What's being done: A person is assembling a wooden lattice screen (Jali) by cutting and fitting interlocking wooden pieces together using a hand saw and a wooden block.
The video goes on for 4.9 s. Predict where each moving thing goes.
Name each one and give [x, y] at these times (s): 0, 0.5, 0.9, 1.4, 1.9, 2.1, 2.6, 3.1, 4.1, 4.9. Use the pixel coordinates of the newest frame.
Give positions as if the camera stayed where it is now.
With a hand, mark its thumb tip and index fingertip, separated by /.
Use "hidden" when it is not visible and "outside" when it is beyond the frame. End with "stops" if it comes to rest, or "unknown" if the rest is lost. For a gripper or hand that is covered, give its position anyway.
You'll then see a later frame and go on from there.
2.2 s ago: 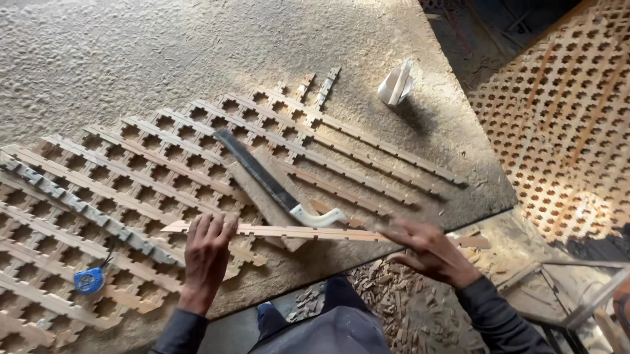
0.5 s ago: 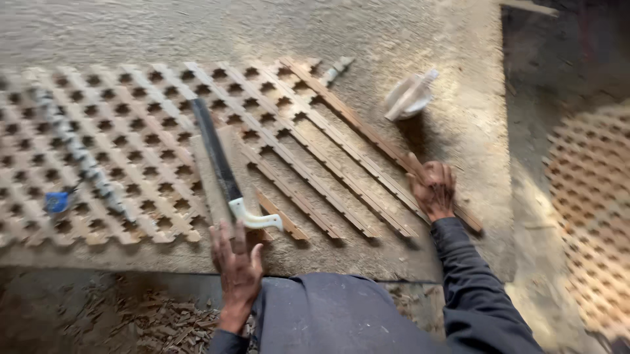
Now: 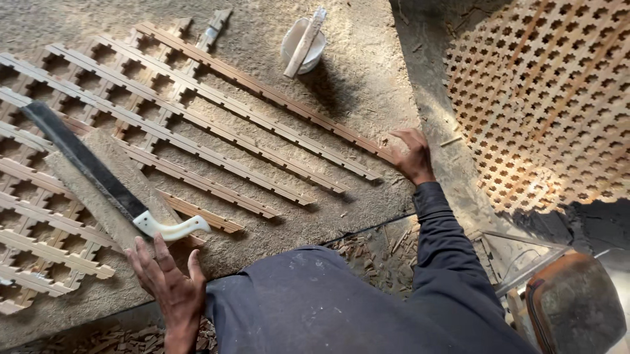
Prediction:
reddish-brown notched wooden strip: [276, 96] [270, 92] [267, 91] [154, 167] outside [156, 323] [111, 268] [155, 230] [154, 225] [153, 225]
hand saw with white handle: [106, 181] [106, 181] [106, 181] [106, 181] [106, 181] [115, 183] [110, 171] [144, 219] [135, 227] [136, 225]
left hand: [197, 255]/[153, 235] [194, 253]/[150, 234] [194, 254]/[150, 235] [236, 247]/[221, 232] [192, 283]/[202, 297] [155, 307]/[176, 321] [105, 275]/[117, 279] [142, 249]/[158, 254] [134, 250]/[154, 253] [134, 248]/[154, 250]
right hand: [393, 145]/[391, 132] [370, 151]/[373, 140] [366, 149]/[372, 141] [324, 181]/[316, 179] [196, 168]/[184, 170] [171, 230]/[149, 209] [147, 227]/[140, 197] [162, 287]/[163, 262] [150, 312]/[151, 286] [145, 304]/[147, 276]

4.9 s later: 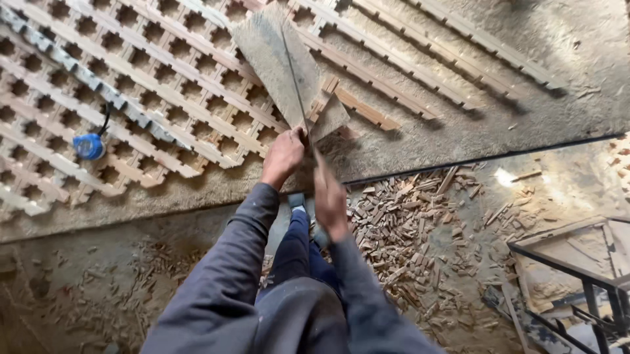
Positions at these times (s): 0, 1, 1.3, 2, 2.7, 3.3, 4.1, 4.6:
reddish-brown notched wooden strip: [314, 115] [308, 121] [312, 113] [316, 124] [186, 198] [287, 116] [489, 13] outside
hand saw with white handle: [302, 110] [343, 223] [298, 97] [354, 247] [442, 178] [346, 49] [365, 47] [365, 47]
left hand: [298, 132]/[306, 145] [298, 131]/[304, 143] [299, 131]/[306, 144] [299, 134]/[309, 138] [378, 230]/[359, 245] [405, 239]/[397, 237] [511, 125]/[551, 97] [501, 100]/[517, 65]
right hand: [315, 181]/[312, 159] [357, 287]/[357, 262] [320, 170]/[316, 150] [373, 302]/[368, 278] [435, 250]/[441, 222] [374, 91]/[372, 75] [508, 13]/outside outside

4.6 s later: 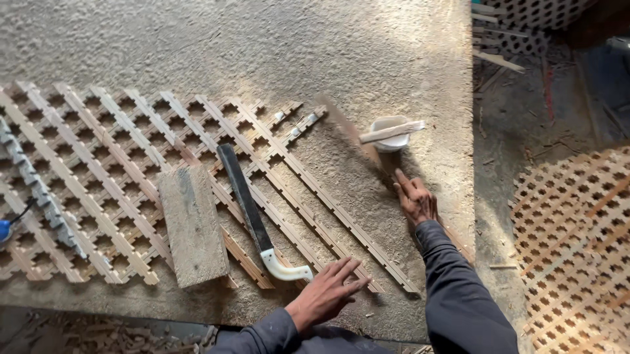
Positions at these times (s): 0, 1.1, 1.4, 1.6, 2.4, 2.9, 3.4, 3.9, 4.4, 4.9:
reddish-brown notched wooden strip: [397, 181] [338, 175] [338, 174] [334, 172] [322, 163] [337, 181] stops
rectangular wooden block: [193, 225] [193, 225] [193, 225] [193, 225] [193, 225] [193, 225] [211, 221] [333, 175] [324, 151] [309, 138]
left hand: [353, 301]/[369, 277] [288, 152]/[277, 122] [287, 151]/[282, 122] [285, 146]/[282, 120] [287, 149]/[286, 119] [265, 153]/[240, 136] [246, 205]/[173, 184] [292, 224]/[240, 191] [267, 231]/[230, 208] [237, 250]/[203, 234]
right hand: [396, 189]/[397, 171] [344, 188]/[338, 175] [345, 189]/[339, 176] [333, 182]/[332, 164] [319, 167]/[312, 151] [320, 188]/[327, 162] [317, 258]/[330, 217] [347, 195]/[338, 164] [341, 171]/[332, 137] [325, 159]/[314, 126]

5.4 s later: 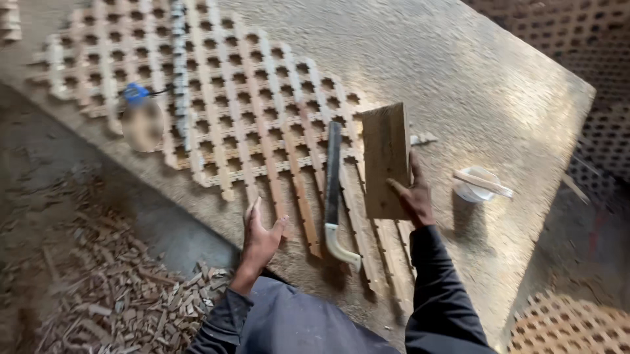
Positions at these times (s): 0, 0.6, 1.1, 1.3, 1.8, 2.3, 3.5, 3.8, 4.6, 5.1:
rectangular wooden block: [386, 162] [275, 144] [264, 140] stops
grey notched wooden strip: [180, 71] [180, 71] [180, 71] [179, 51] [321, 100] [439, 207] [432, 192] [432, 198] [432, 189] [340, 203]
left hand: [287, 216]/[260, 197] [203, 224]/[183, 212] [198, 129]/[180, 122] [202, 131]/[195, 130] [300, 253]/[305, 242] [323, 270]/[328, 246] [313, 263]/[313, 241] [313, 262]/[313, 240] [314, 261]/[315, 241] [368, 272]/[374, 248]
right hand: [388, 179]/[410, 148] [273, 151]/[291, 137] [275, 157]/[288, 149] [272, 175]/[283, 166] [304, 226]/[308, 211] [453, 281]/[461, 270] [458, 254]/[466, 240] [498, 281]/[500, 273] [452, 265]/[458, 264] [417, 261]/[411, 283]

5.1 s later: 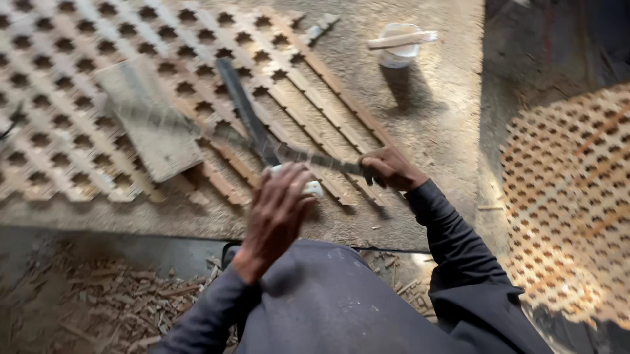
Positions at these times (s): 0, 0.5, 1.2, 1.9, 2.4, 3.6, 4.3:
hand saw with white handle: [256, 133] [256, 133] [256, 133] [269, 136] [128, 172] [157, 214] [129, 151]
rectangular wooden block: [150, 118] [150, 118] [152, 133] stops
grey notched wooden strip: [256, 146] [239, 209] [127, 211] [155, 180] [164, 169] stops
left hand: [312, 198]/[305, 173] [232, 216]/[241, 227] [122, 217]/[142, 229] [148, 183]/[158, 199] [142, 184]/[159, 189] [148, 184]/[162, 183] [142, 178]/[160, 182]
right hand: [362, 159]/[367, 183] [277, 159]/[278, 156] [145, 166]/[157, 123] [283, 175]/[300, 172] [151, 236]/[159, 213] [168, 283]/[178, 260] [149, 224]/[155, 201]

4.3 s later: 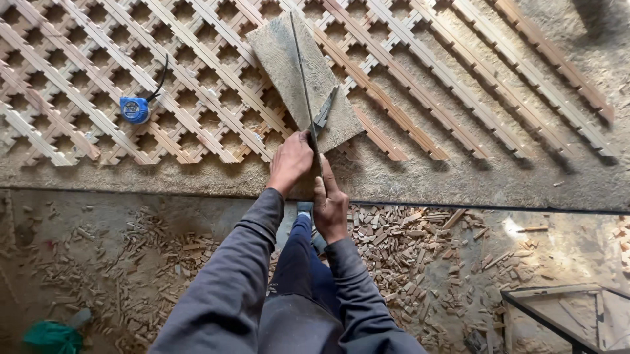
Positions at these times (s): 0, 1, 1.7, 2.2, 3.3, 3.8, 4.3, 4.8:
hand saw with white handle: [307, 98] [305, 108] [302, 107] [309, 148] [316, 133] [327, 190] [302, 108] [359, 262]
grey notched wooden strip: [318, 122] [317, 124] [317, 123] [248, 215] [268, 199] [322, 128] [321, 126] [319, 131]
right hand: [320, 184]/[320, 159] [319, 196]/[320, 173] [314, 181]/[315, 159] [321, 210]/[322, 186] [321, 200]/[324, 181] [338, 237]/[339, 211] [319, 169]/[318, 147] [376, 319]/[376, 293]

